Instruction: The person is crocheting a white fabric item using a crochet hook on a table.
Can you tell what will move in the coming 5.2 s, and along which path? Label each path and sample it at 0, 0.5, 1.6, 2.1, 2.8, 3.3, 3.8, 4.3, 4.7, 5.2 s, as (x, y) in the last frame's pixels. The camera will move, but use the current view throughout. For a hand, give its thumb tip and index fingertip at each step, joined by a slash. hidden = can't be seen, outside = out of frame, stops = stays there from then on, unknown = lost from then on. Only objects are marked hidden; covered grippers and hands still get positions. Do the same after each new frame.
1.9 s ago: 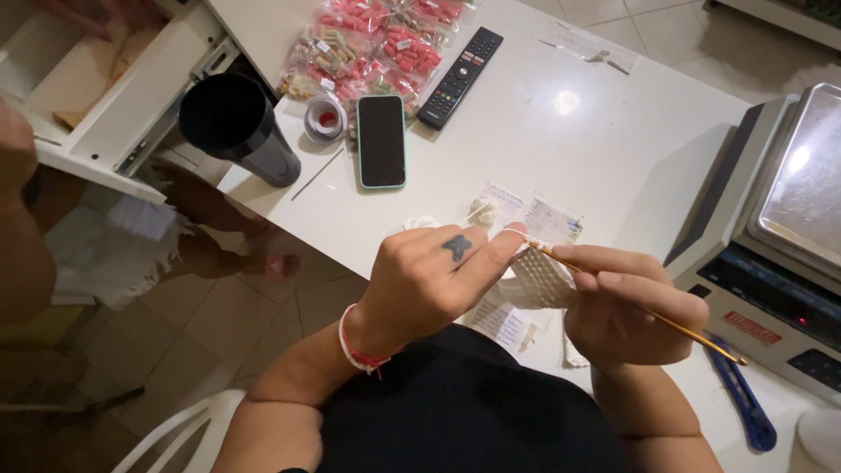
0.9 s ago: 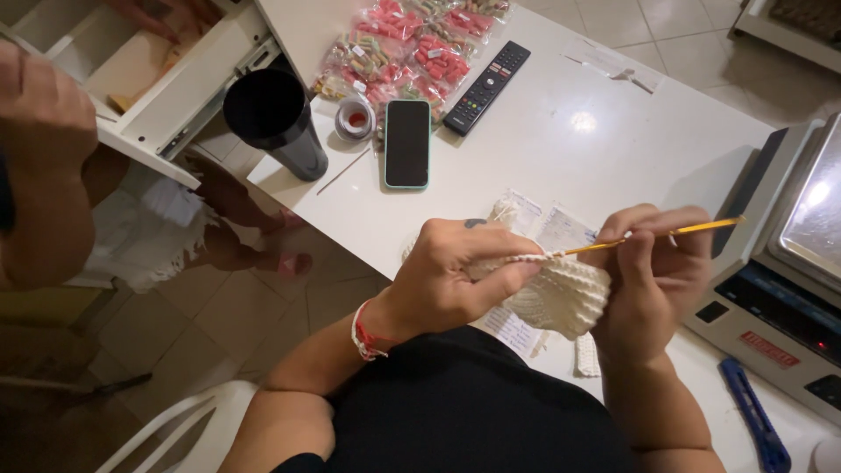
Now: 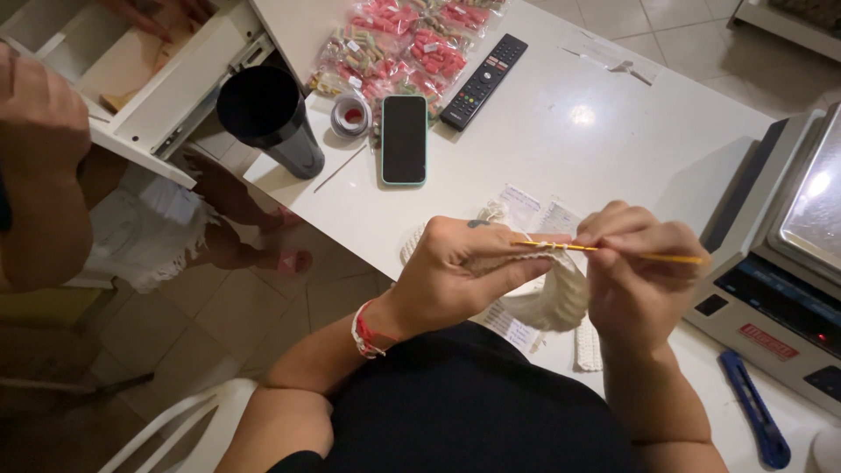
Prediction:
gold crochet hook: (608, 251) (636, 242) (604, 235) (546, 224) (509, 169) (583, 202) (586, 199) (586, 217) (600, 222) (613, 223)
white crocheted fabric: (552, 294) (533, 302) (523, 302) (553, 272) (515, 256) (509, 257) (530, 266) (542, 284) stops
left hand: (546, 270)/(563, 239) (523, 279)/(527, 280) (514, 254)/(516, 262) (453, 232)/(463, 245) (432, 185)/(444, 207) (509, 204)/(496, 245) (501, 261)/(503, 244) (518, 271)/(514, 260) (524, 270)/(516, 262) (520, 258)/(524, 236)
right hand: (597, 255)/(611, 249) (624, 247)/(635, 248) (526, 259)/(538, 232) (683, 266)/(682, 269) (674, 276)/(669, 265) (554, 196)/(538, 198) (569, 192)/(570, 197) (569, 208)/(580, 212) (588, 214)/(599, 217) (590, 212)/(601, 224)

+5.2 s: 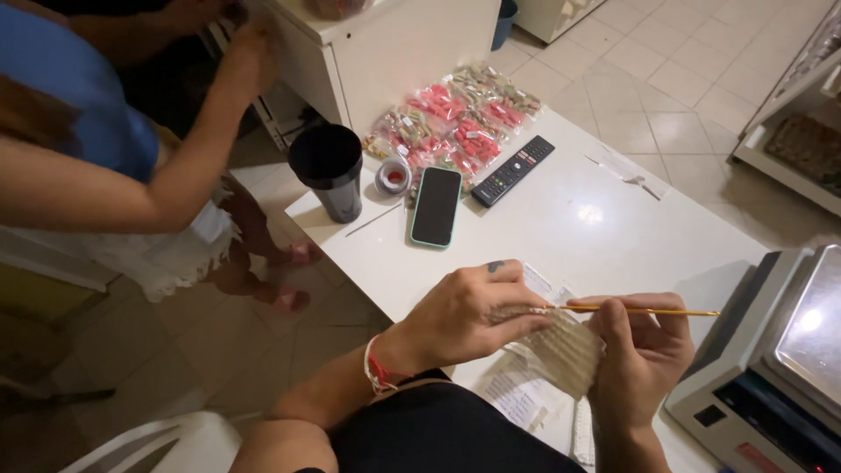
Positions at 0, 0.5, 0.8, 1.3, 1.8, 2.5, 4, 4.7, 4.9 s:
gold crochet hook: (631, 310) (649, 322) (644, 305) (661, 310) (669, 345) (630, 312) (604, 314) (647, 299) (617, 294)
white crocheted fabric: (560, 351) (568, 350) (566, 342) (576, 335) (577, 326) (581, 337) (569, 328) (541, 352) (537, 352)
left hand: (544, 326)/(550, 307) (550, 321)/(552, 306) (544, 315)/(545, 297) (552, 299)/(548, 283) (546, 276)/(547, 276) (556, 315)/(566, 281) (555, 306)/(568, 272) (539, 324)/(541, 330) (545, 326)/(549, 325)
right hand: (611, 296)/(619, 309) (613, 309)/(636, 317) (616, 299)/(633, 308) (627, 298)/(657, 309) (614, 318)/(660, 344) (608, 307)/(630, 312) (575, 317)/(600, 314) (634, 300)/(649, 302) (616, 285)/(630, 289)

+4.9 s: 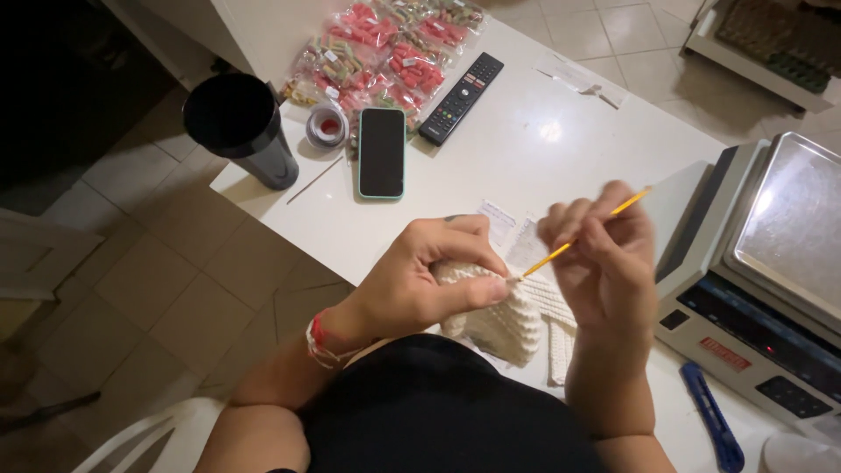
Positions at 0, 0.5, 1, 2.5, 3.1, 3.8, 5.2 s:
gold crochet hook: (583, 235) (596, 243) (647, 247) (613, 243) (575, 290) (643, 249) (685, 269)
white crocheted fabric: (502, 319) (527, 308) (539, 296) (551, 302) (527, 281) (531, 317) (565, 296)
left hand: (507, 290)/(512, 287) (521, 281)/(518, 264) (517, 262)/(507, 254) (516, 266)/(520, 259) (524, 253)/(534, 227) (517, 284)/(523, 284) (551, 260)/(529, 248)
right hand: (581, 227)/(597, 227) (578, 237)/(585, 238) (616, 240)/(628, 248) (616, 236)/(616, 240) (542, 284)/(563, 282) (632, 254)/(642, 246) (649, 257)/(658, 260)

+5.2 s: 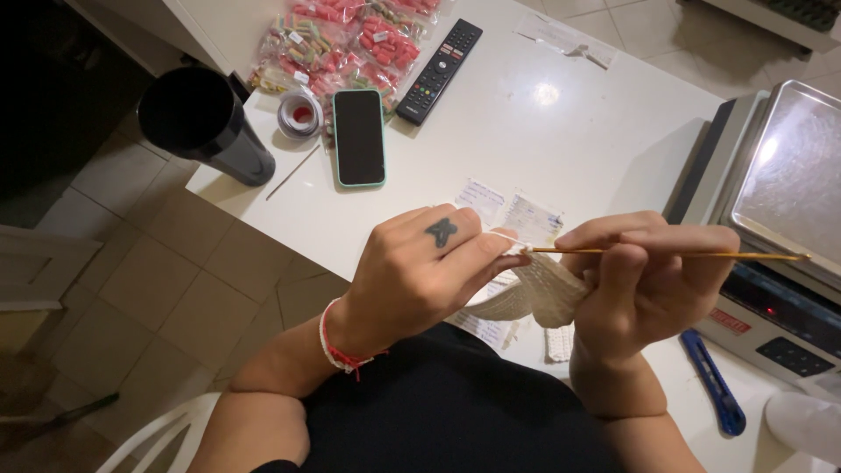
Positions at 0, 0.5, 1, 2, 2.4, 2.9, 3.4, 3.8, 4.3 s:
gold crochet hook: (668, 254) (590, 322) (613, 256) (565, 283) (602, 247) (611, 234) (573, 232) (603, 215) (623, 236)
white crocheted fabric: (541, 289) (507, 290) (544, 288) (507, 287) (539, 293) (517, 316) (520, 284) (525, 277) (527, 281)
left hand: (525, 250)/(502, 238) (520, 251)/(478, 258) (520, 276)/(534, 237) (510, 248)/(515, 226) (519, 278)/(519, 257) (497, 295)/(495, 295) (511, 269)/(511, 253) (490, 261)/(500, 239) (491, 255)/(498, 245)
right hand: (628, 242)/(639, 243) (539, 287)/(587, 308) (607, 255)/(628, 252) (531, 277)/(560, 291) (596, 253)/(621, 245) (602, 234)/(622, 230) (569, 228)/(567, 232) (590, 214)/(591, 220) (594, 235)/(602, 235)

